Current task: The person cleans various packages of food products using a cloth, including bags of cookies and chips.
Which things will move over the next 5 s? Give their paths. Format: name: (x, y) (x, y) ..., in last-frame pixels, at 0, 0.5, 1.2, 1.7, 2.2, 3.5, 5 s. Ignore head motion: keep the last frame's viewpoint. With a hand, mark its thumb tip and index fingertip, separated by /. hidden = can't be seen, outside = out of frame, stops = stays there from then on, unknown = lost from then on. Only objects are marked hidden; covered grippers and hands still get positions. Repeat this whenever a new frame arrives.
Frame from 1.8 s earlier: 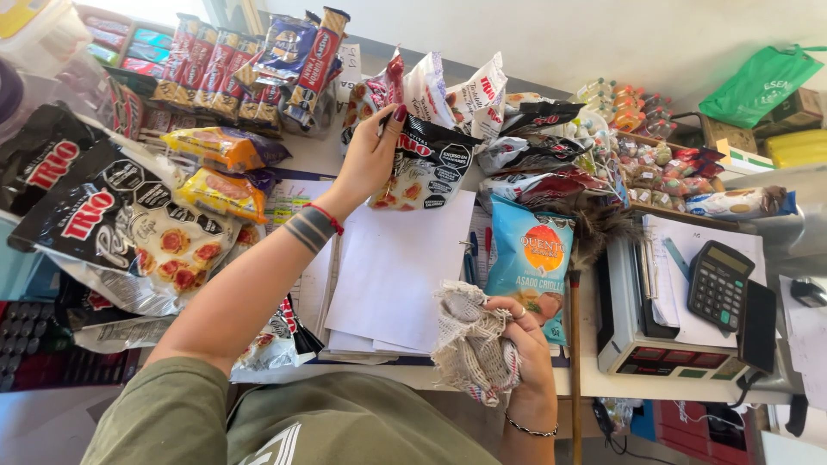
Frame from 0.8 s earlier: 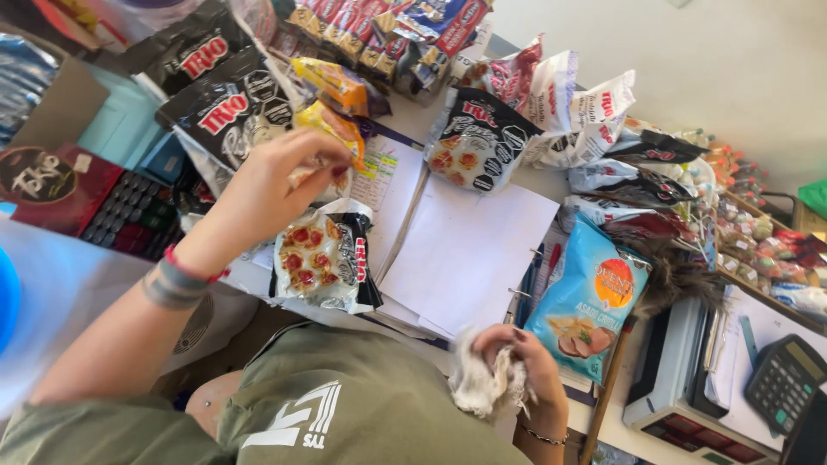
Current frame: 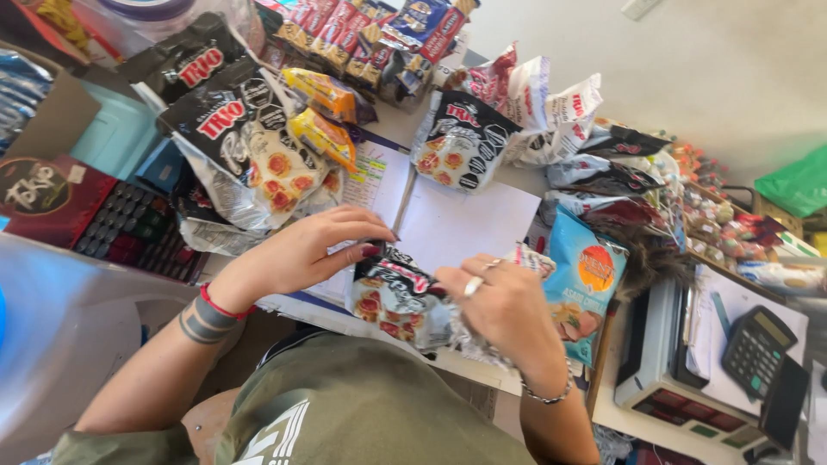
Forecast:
off-white woven cloth: (476, 333) (512, 328) (498, 318) (558, 331) (539, 334) (444, 268) (407, 267)
black and white Trio Pepas cookie bag: (394, 297) (472, 283) (468, 259) (496, 264) (475, 240) (486, 235) (477, 257)
left hand: (370, 248)/(391, 238) (426, 275)/(442, 273) (425, 227)/(436, 221) (435, 315)/(461, 262) (447, 292)/(457, 254) (433, 301)/(443, 250) (415, 321)/(428, 298)
right hand: (447, 280)/(433, 281) (516, 279)/(506, 286) (516, 277)/(506, 285) (576, 251)/(565, 260) (567, 264)/(568, 254) (508, 317)/(515, 288) (418, 284)/(409, 270)

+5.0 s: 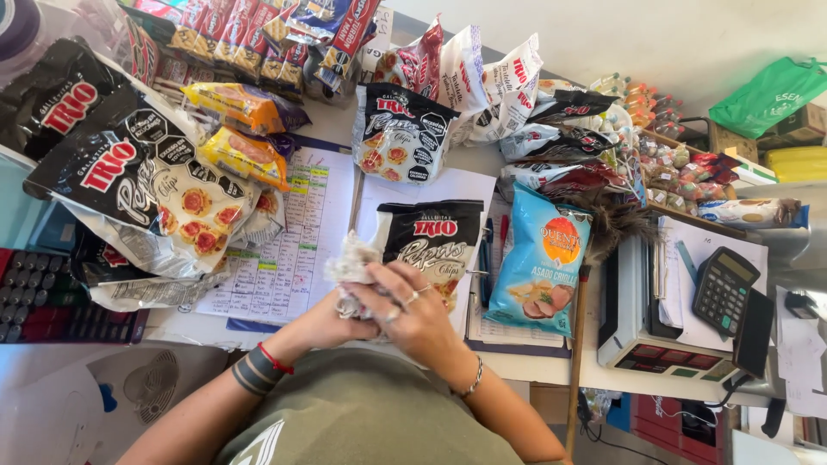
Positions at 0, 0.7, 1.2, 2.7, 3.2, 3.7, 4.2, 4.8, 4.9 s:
off-white woven cloth: (355, 274) (439, 215) (382, 288) (357, 244) (467, 185) (469, 224) (453, 278) (479, 228) (374, 244)
black and white Trio Pepas cookie bag: (429, 249) (388, 227) (399, 221) (414, 232) (385, 240) (373, 233) (363, 222) (380, 238) (403, 262)
left hand: (379, 323)/(388, 297) (377, 294)/(376, 246) (382, 275)/(390, 244) (378, 316)/(384, 285) (367, 305)/(370, 261) (355, 299)/(355, 249) (341, 292)/(355, 242) (351, 306)/(362, 258) (359, 317)/(368, 277)
right hand: (371, 289)/(358, 277) (442, 249)/(454, 218) (389, 301)/(398, 302) (376, 272)/(358, 259) (471, 228)/(459, 193) (473, 252)/(469, 217) (446, 299)/(457, 272) (473, 262)/(473, 239) (425, 245)/(408, 231)

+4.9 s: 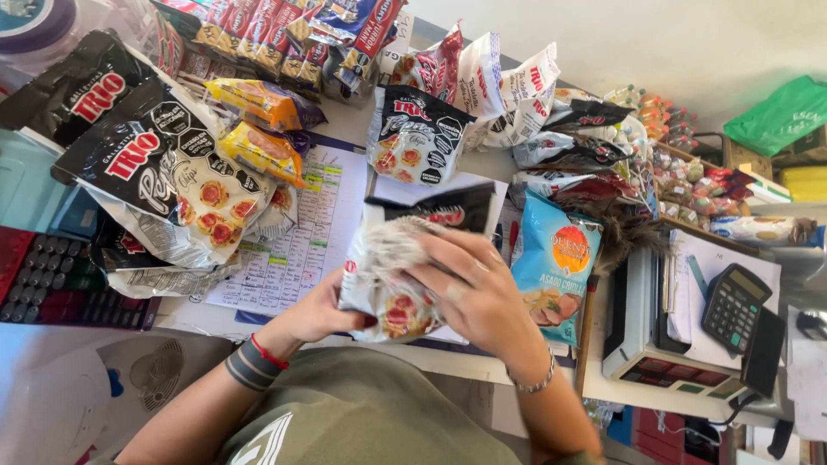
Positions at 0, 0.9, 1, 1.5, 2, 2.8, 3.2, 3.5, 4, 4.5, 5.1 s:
off-white woven cloth: (392, 251) (443, 200) (444, 244) (409, 237) (488, 205) (450, 277) (437, 297) (451, 287) (422, 282) (414, 267) (395, 275)
black and white Trio Pepas cookie bag: (416, 269) (421, 305) (416, 303) (388, 247) (394, 220) (384, 247) (365, 221) (373, 246) (382, 242) (380, 230) (398, 196)
left hand: (370, 322)/(381, 282) (371, 341)/(393, 314) (375, 337)/(398, 305) (381, 243)/(386, 238) (356, 218)/(350, 194) (361, 190)/(367, 189) (438, 266)/(449, 231) (416, 228)/(415, 231) (442, 209)/(432, 205) (453, 174)/(447, 184) (417, 107)/(422, 127)
right hand: (442, 254)/(427, 239) (450, 225)/(441, 196) (442, 260)/(439, 239) (421, 241)/(432, 239) (486, 227)/(489, 218) (450, 265)/(454, 252) (434, 278)/(437, 263) (449, 295)/(456, 272) (430, 291)/(421, 268) (437, 277)/(427, 253) (421, 298)/(404, 278)

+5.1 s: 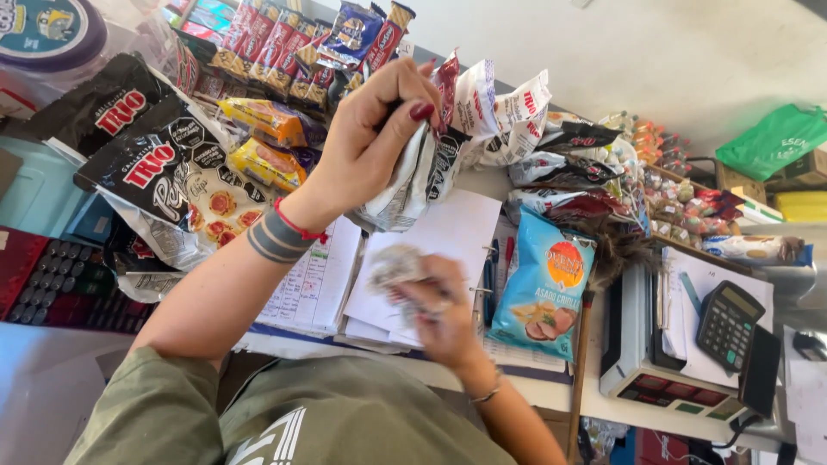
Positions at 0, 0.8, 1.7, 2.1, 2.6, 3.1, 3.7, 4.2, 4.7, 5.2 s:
off-white woven cloth: (397, 275) (472, 283) (471, 229) (410, 298) (325, 322) (413, 284) (429, 234) (412, 313) (455, 260) (483, 269)
black and white Trio Pepas cookie bag: (401, 187) (405, 222) (376, 284) (362, 209) (387, 177) (348, 188) (361, 225) (387, 197) (396, 229) (394, 247)
left hand: (419, 104)/(424, 125) (387, 170)/(393, 186) (356, 186)/(346, 233) (314, 84)/(321, 108) (331, 34)/(340, 81) (327, 95)/(333, 123) (349, 39)/(359, 85) (317, 35)/(332, 84) (388, 195)/(406, 172) (411, 213)/(413, 213)
right hand: (422, 298)/(406, 279) (451, 329)/(461, 282) (454, 288)/(475, 241) (391, 327)/(396, 323) (342, 319)/(350, 328) (401, 309)/(409, 284) (428, 252)/(418, 217) (435, 261)/(409, 227) (429, 273)/(465, 244) (468, 272)/(491, 246)

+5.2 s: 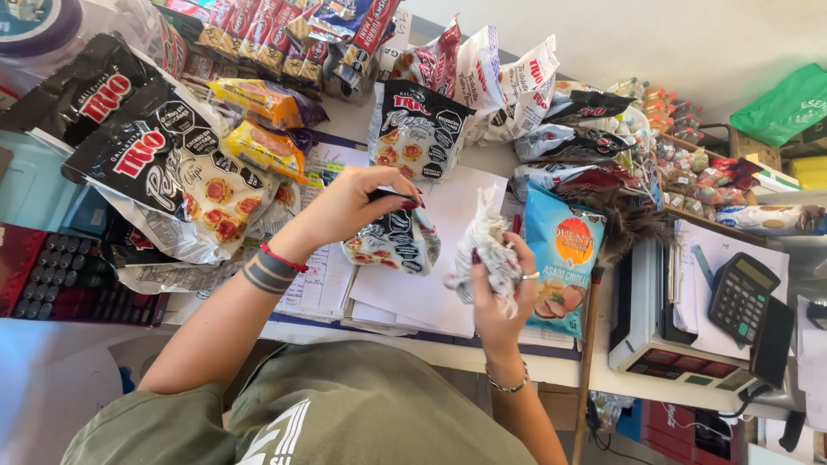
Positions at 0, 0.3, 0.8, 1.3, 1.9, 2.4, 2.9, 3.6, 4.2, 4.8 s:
off-white woven cloth: (486, 256) (424, 257) (441, 246) (468, 266) (434, 241) (464, 250) (464, 220) (448, 215) (529, 171) (414, 278)
black and white Trio Pepas cookie bag: (392, 236) (381, 227) (390, 225) (404, 217) (398, 216) (406, 218) (405, 201) (447, 155) (387, 217) (345, 180)
left hand: (409, 199)/(411, 199) (426, 207)/(428, 205) (430, 201)/(429, 203) (425, 200)/(425, 202) (443, 200)/(439, 206) (434, 197)/(432, 203) (427, 162)/(424, 172) (500, 75)/(477, 95) (369, 80)/(377, 113) outside/(263, 49)
right hand: (471, 259)/(494, 231) (421, 263)/(433, 242) (433, 253)/(446, 228) (462, 260)/(466, 244) (434, 239)/(449, 212) (463, 244)/(459, 229) (467, 223)/(475, 209) (494, 189)/(465, 160) (513, 226)/(523, 202) (444, 266)/(426, 280)

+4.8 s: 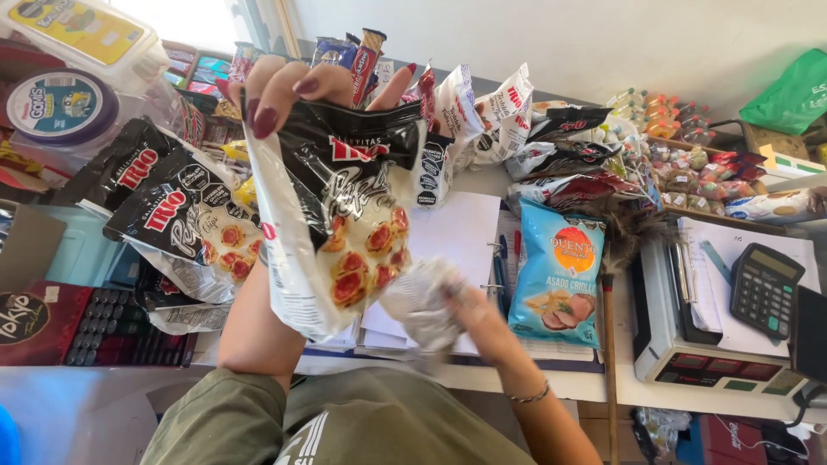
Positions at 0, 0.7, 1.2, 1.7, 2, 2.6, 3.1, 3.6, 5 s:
off-white woven cloth: (424, 305) (429, 337) (483, 348) (497, 354) (502, 354) (480, 360) (483, 353) (507, 349) (483, 331)
black and white Trio Pepas cookie bag: (336, 217) (430, 207) (553, 156) (532, 163) (543, 164) (536, 186) stops
black and white Trio Pepas cookie bag: (187, 223) (187, 223) (187, 223) (187, 223) (187, 223) (187, 223) (249, 285) (376, 331) (423, 311)
left hand: (246, 75)/(260, 122) (463, 111)/(478, 109) (584, 117)/(567, 129) (582, 131)/(565, 127) (585, 142)/(580, 126) (198, 197)/(168, 205) (233, 244)/(210, 276) (394, 271)/(363, 288) (391, 292)/(374, 293)
right hand: (451, 290)/(436, 306) (454, 329)/(444, 320) (511, 347)/(517, 340) (525, 352)/(522, 335) (528, 352)/(524, 337) (503, 352)/(501, 337) (507, 349)/(505, 334) (537, 343)/(527, 328) (467, 297)/(475, 295)

